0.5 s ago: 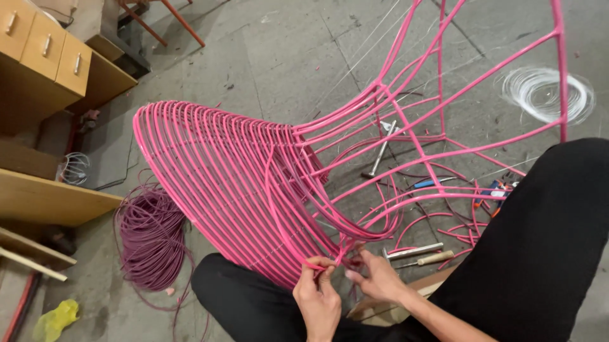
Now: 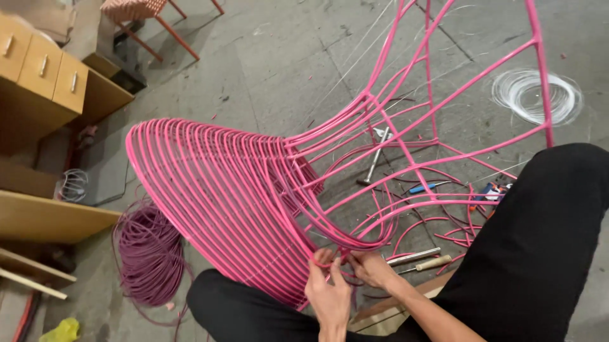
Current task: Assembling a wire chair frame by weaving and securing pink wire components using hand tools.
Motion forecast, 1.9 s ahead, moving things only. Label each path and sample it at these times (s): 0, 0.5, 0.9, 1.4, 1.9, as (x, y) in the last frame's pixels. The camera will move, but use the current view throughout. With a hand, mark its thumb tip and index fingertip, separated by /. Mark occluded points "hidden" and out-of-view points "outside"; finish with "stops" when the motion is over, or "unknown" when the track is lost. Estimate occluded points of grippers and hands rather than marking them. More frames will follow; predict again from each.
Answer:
pink weaving cord: (300, 242) (327, 236) (329, 238) stops
left hand: (334, 261)/(327, 250) (316, 223)/(287, 205) (319, 220)/(288, 204) (340, 234)/(317, 228) (326, 235)/(329, 239)
right hand: (351, 259)/(347, 257) (364, 259)/(367, 259) (350, 258)/(345, 250) (364, 276)/(366, 273) (360, 244)/(363, 245)

